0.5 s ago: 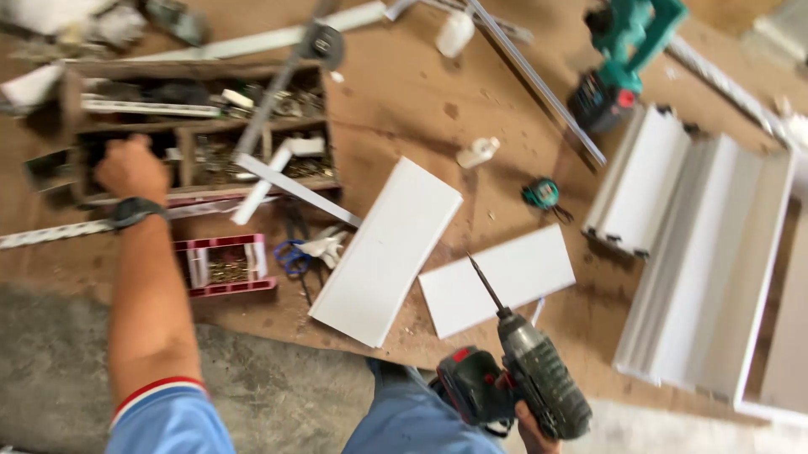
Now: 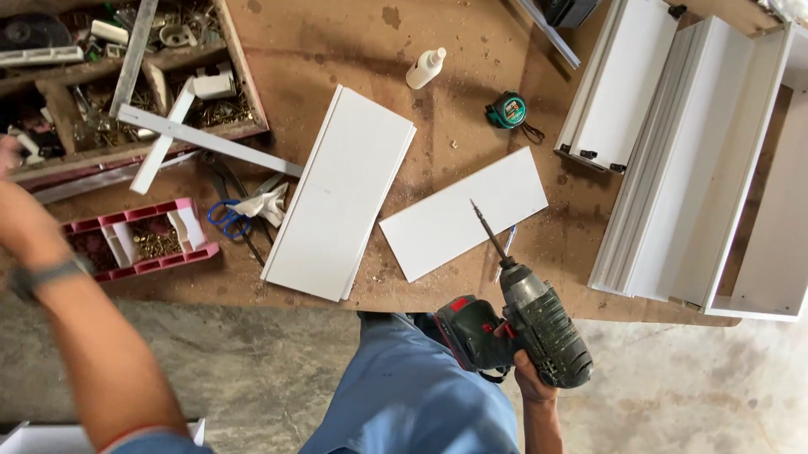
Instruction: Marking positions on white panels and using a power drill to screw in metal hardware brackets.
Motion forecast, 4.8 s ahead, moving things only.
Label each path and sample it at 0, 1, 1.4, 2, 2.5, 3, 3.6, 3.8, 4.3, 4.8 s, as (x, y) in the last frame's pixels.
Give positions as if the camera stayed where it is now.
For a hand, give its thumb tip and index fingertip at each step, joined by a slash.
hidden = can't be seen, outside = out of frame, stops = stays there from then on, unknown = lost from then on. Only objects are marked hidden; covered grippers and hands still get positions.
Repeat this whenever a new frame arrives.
dark cordless drill: (533, 323) (574, 341) (516, 308) (477, 279) (467, 276) (459, 273) (452, 265) stops
left hand: (10, 184)/(48, 170) (400, 252)/(386, 257) (403, 249)/(393, 252) (400, 250)/(398, 250) stops
right hand: (516, 355)/(526, 314) (569, 366)/(573, 335) (508, 330)/(507, 290) (459, 294)/(455, 271) (450, 294)/(447, 268) (448, 297)/(442, 269) (451, 293)/(440, 255) (454, 291)/(441, 252) (453, 289)/(438, 252) (454, 288)/(434, 246)

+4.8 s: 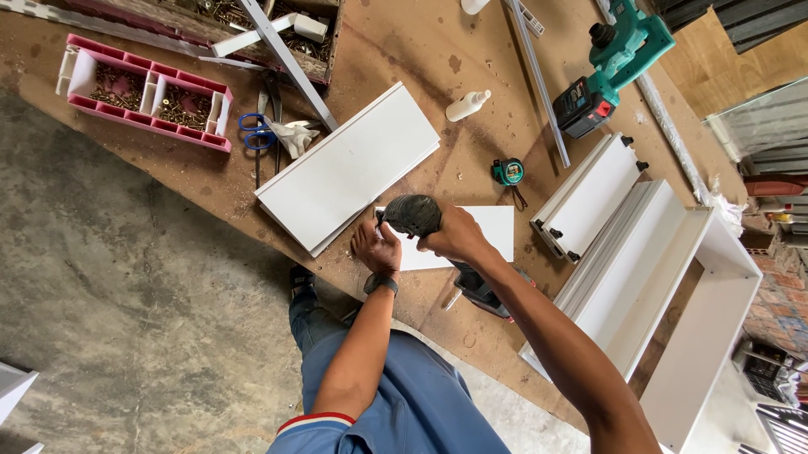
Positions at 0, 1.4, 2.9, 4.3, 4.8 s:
dark cordless drill: (427, 227) (467, 220) (435, 345) (444, 287) (439, 259)
left hand: (380, 220)/(378, 224) (382, 222)/(375, 219) (269, 144)/(271, 151) (387, 243)/(372, 221) (384, 237)/(377, 223)
right hand: (421, 250)/(417, 211) (455, 242)/(454, 203) (416, 361)/(453, 311) (428, 304)/(433, 280) (423, 275)/(429, 254)

